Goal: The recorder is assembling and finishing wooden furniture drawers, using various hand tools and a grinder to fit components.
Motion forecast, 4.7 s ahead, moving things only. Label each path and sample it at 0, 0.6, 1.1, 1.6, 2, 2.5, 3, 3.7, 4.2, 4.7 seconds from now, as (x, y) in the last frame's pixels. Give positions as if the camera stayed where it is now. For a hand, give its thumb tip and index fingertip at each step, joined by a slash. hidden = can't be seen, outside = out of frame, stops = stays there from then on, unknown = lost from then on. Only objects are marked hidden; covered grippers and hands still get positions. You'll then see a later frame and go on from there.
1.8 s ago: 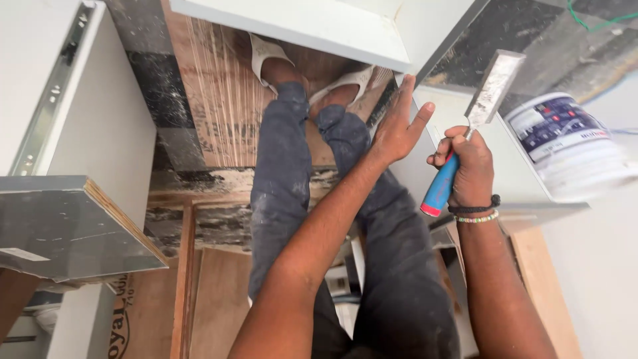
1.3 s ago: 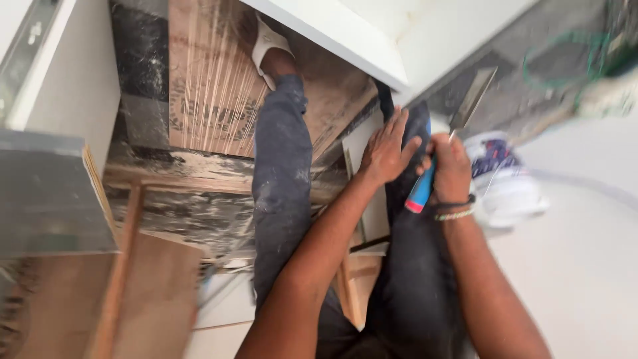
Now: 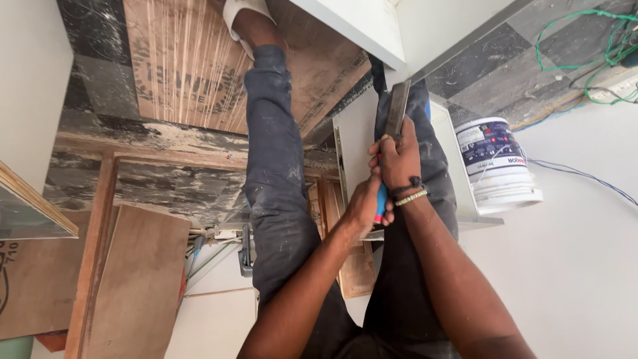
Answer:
chisel with blue and red handle: (390, 152) (385, 146) (384, 152) (387, 148) (387, 147) (388, 147) (386, 152) (391, 145) (392, 141) (400, 131)
left hand: (374, 166)/(391, 190) (366, 156)/(374, 188) (365, 157)/(379, 174) (369, 153)/(386, 179) (367, 159)/(377, 189) (368, 155)/(383, 171) (367, 156)/(379, 184) (373, 151)/(386, 165) (373, 150)/(387, 176) (377, 140)/(388, 143)
right hand: (386, 138)/(391, 114) (382, 135)/(387, 121) (384, 132)/(387, 119) (385, 129)/(391, 108) (384, 129)/(387, 111) (385, 127)/(388, 116) (383, 129)/(389, 108) (389, 122)/(394, 103) (392, 122)/(398, 103) (399, 111)/(400, 103)

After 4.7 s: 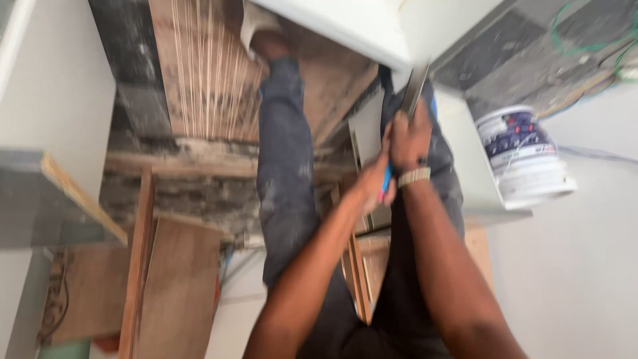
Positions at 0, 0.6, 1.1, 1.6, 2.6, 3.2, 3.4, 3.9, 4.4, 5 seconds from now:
chisel with blue and red handle: (403, 133) (403, 137) (406, 127) (408, 131) (409, 129) (414, 111) (419, 117) (423, 116) (429, 110) (435, 109)
left hand: (381, 143)/(393, 145) (385, 148)/(400, 169) (388, 142)/(401, 168) (388, 145)/(399, 170) (392, 139)/(404, 160) (392, 136)/(405, 157) (397, 135)/(409, 160) (401, 129)/(406, 162) (411, 123)/(417, 156) (414, 122)/(422, 156)
right hand: (400, 114)/(400, 107) (399, 122)/(407, 97) (403, 113)/(403, 100) (405, 120)/(419, 93) (408, 112)/(419, 82) (409, 107)/(419, 81) (413, 109)/(424, 84) (419, 101)/(429, 72) (426, 94)/(440, 64) (428, 97)/(438, 71)

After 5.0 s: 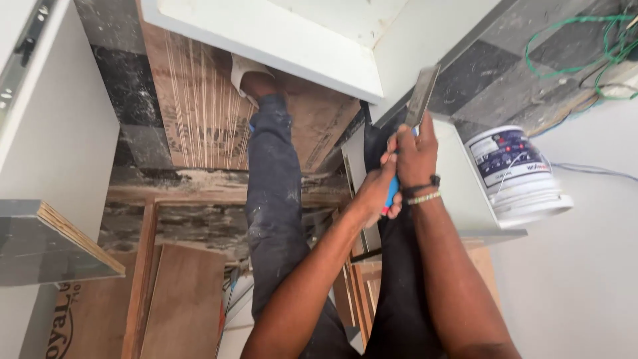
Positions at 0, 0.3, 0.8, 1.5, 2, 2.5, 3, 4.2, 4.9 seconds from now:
chisel with blue and red handle: (409, 139) (410, 138) (412, 137) (420, 127) (422, 117) (424, 131) (429, 117) (452, 92) (503, 105)
left hand: (390, 151)/(400, 182) (392, 154)/(401, 188) (394, 147)/(409, 177) (398, 138)/(406, 170) (404, 137)/(412, 169) (403, 142)/(417, 168) (409, 130)/(423, 150) (429, 112)/(431, 152) (445, 124)/(441, 129)
right hand: (402, 128)/(410, 104) (404, 127)/(412, 100) (408, 122)/(417, 93) (413, 116)/(424, 88) (416, 108)/(424, 82) (420, 111)/(429, 82) (427, 100)/(437, 71) (449, 79)/(458, 52) (497, 96)/(505, 84)

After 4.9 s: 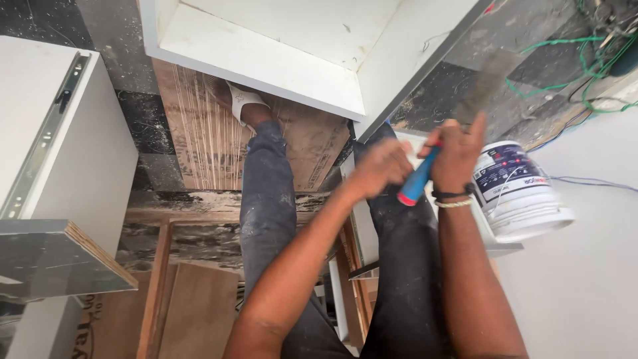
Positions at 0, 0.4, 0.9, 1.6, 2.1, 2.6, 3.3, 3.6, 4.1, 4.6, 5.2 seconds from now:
chisel with blue and red handle: (454, 130) (466, 163) (496, 159) (438, 130) (434, 115) (437, 111) (438, 106) (438, 112) (438, 90) (437, 107) (431, 82)
left hand: (405, 147)/(408, 151) (444, 95)/(398, 66) (453, 81)/(416, 56) (427, 166)/(431, 178) (424, 150)/(435, 155) (425, 140)/(435, 162) (424, 138)/(432, 160) (422, 144)/(426, 154) (424, 132)/(432, 151) (428, 136)/(436, 157) (420, 123)/(430, 138)
right hand: (448, 122)/(454, 112) (465, 150)/(466, 143) (498, 158)/(481, 139) (425, 135)/(421, 134) (421, 126)/(421, 127) (439, 102)/(423, 119) (438, 99)/(423, 116) (437, 104)/(422, 120) (438, 92)/(423, 110) (439, 98)/(424, 115) (431, 88)/(418, 104)

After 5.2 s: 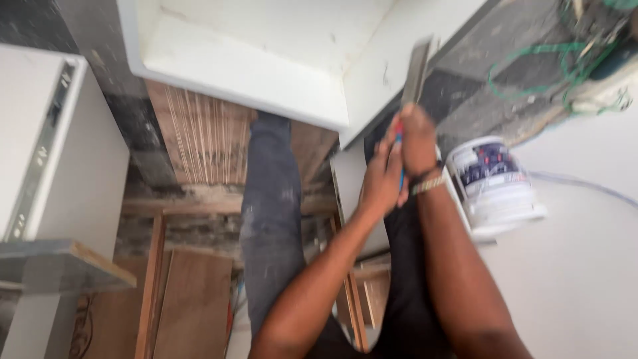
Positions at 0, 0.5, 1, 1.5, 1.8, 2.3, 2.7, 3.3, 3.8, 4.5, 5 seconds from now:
chisel with blue and red handle: (408, 113) (415, 125) (422, 113) (418, 130) (416, 123) (421, 105) (421, 126) (430, 111) (430, 82) (509, 123) (534, 113)
left hand: (396, 152)/(406, 163) (404, 155)/(409, 158) (409, 148)/(413, 161) (405, 159)/(409, 170) (404, 157)/(410, 166) (406, 153)/(409, 162) (407, 158)/(409, 165) (416, 155)/(415, 160) (415, 134)/(418, 138) (508, 52)/(459, 1) (555, 22)/outside
right hand: (408, 117)/(396, 131) (418, 117)/(402, 132) (422, 109)/(407, 124) (419, 118)/(404, 133) (419, 117)/(404, 133) (421, 113)/(406, 129) (422, 117)/(406, 132) (431, 113)/(414, 128) (432, 90)/(415, 107) (525, 118)/(498, 125) (544, 109)/(520, 102)

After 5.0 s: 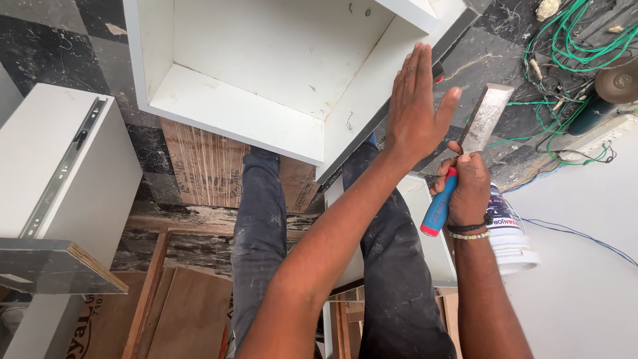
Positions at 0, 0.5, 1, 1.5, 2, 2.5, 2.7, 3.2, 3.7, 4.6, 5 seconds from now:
chisel with blue and red handle: (460, 158) (482, 155) (484, 156) (392, 160) (371, 147) (375, 147) (380, 130) (407, 147) (528, 150) outside outside
white drawer with dark grey front: (277, 52) (277, 52) (277, 52) (277, 52) (277, 52) (277, 52) (277, 52) (277, 52) (279, 42) (221, 66) (170, 48)
left hand: (456, 88)/(420, 46) (464, 84)/(423, 48) (407, 125)/(377, 93) (386, 201)/(384, 210) (368, 185)/(374, 198) (377, 188)/(381, 201) (381, 178)/(385, 193) (384, 180)/(382, 169) (367, 146)/(356, 125) (233, 215)/(203, 206) (131, 219)/(74, 218)
right hand: (465, 155)/(449, 148) (478, 153)/(476, 148) (477, 157)/(474, 142) (394, 141)/(397, 132) (381, 123)/(382, 114) (384, 121)/(382, 118) (385, 113)/(386, 115) (408, 138)/(404, 133) (507, 137)/(504, 136) (437, 6)/outside (310, 89)/(293, 62)

